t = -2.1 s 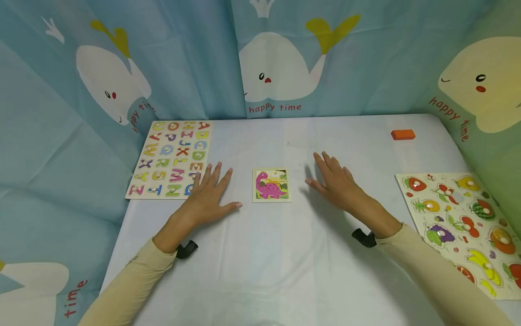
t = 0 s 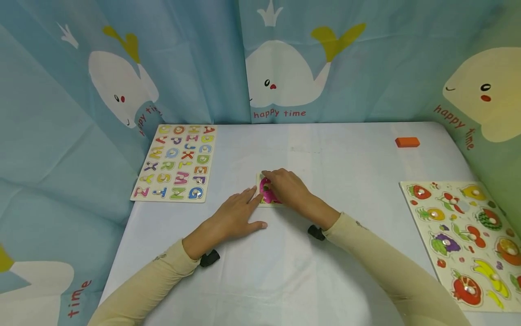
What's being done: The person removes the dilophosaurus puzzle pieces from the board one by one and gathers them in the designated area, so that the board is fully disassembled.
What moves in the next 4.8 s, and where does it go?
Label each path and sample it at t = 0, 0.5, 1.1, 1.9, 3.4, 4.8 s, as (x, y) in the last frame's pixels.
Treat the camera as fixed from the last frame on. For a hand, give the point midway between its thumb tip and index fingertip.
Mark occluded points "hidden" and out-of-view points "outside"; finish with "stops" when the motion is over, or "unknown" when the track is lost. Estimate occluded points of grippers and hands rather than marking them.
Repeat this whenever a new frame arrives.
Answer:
jigsaw piece with pink dinosaur head: (265, 181) (265, 181) (265, 181) (263, 182) (263, 182) (277, 172)
right hand: (275, 179) (274, 180) (273, 181) (274, 181) (271, 180) (287, 174)

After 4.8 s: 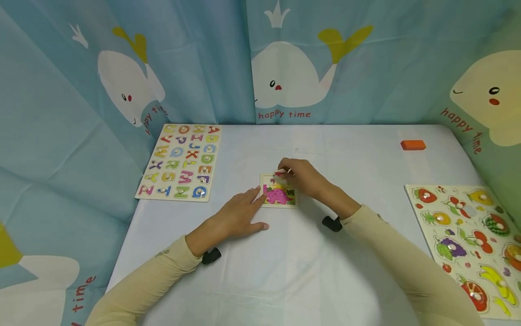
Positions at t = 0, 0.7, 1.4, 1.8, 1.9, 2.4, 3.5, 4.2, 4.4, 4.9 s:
jigsaw piece with pink dinosaur head: (281, 173) (326, 174) (323, 179) stops
right hand: (290, 175) (338, 172) (331, 174) (322, 173) (314, 172) (288, 180) (288, 179) (287, 181) (287, 182) (292, 174)

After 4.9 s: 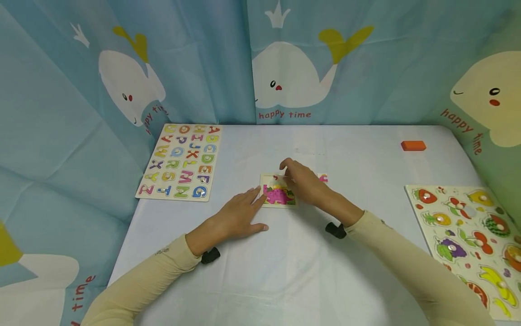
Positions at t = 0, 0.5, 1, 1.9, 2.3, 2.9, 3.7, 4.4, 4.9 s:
pale jigsaw piece with pink crest: (280, 175) (320, 165) (346, 177) stops
right hand: (292, 174) (334, 165) (361, 174) (355, 172) (329, 169) (298, 182) stops

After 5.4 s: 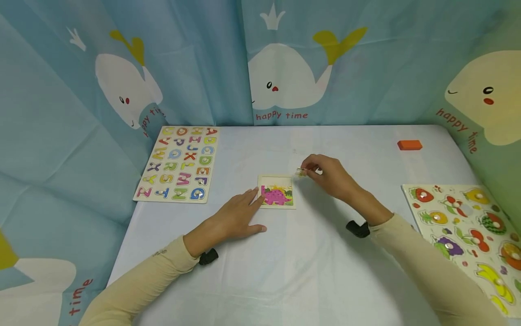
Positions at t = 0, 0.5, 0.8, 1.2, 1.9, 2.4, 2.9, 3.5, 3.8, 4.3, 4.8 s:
jigsaw corner piece with green leaves: (301, 172) (359, 168) (366, 179) stops
jigsaw piece with pink dinosaur neck: (266, 190) (266, 190) (266, 190) (266, 190) (266, 190) (266, 190) (267, 190) (267, 190) (267, 189) (270, 188) (311, 178)
right hand: (314, 172) (370, 165) (380, 175) (377, 177) (322, 171) (281, 188) (278, 191) (278, 192) (277, 192) (282, 183) (324, 178)

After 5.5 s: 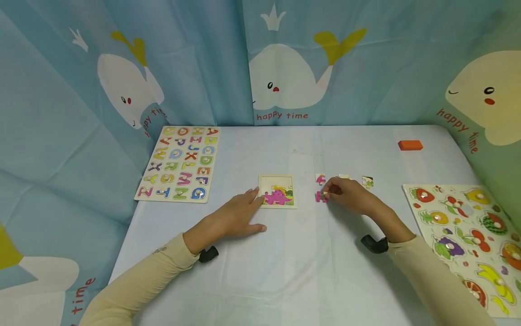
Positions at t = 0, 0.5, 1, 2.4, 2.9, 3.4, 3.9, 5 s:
pink and yellow jigsaw piece: (277, 190) (277, 190) (277, 190) (277, 189) (278, 188) (279, 187) (321, 180) (347, 200)
right hand: (336, 196) (333, 193) (309, 183) (286, 189) (288, 188) (290, 184) (334, 177) (355, 191)

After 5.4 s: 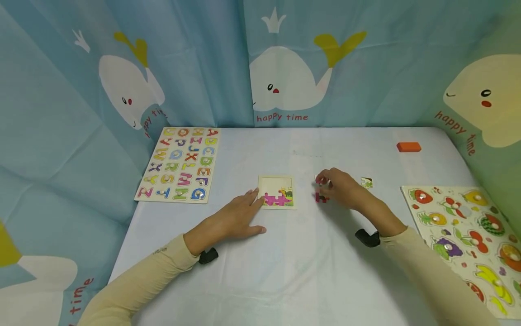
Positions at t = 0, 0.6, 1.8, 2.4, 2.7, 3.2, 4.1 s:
green, yellow and pink jigsaw piece: (286, 192) (286, 192) (288, 191) (326, 172) (353, 184) (373, 201) hidden
right hand: (327, 188) (300, 192) (302, 193) (339, 173) (367, 182) (386, 199) (345, 184)

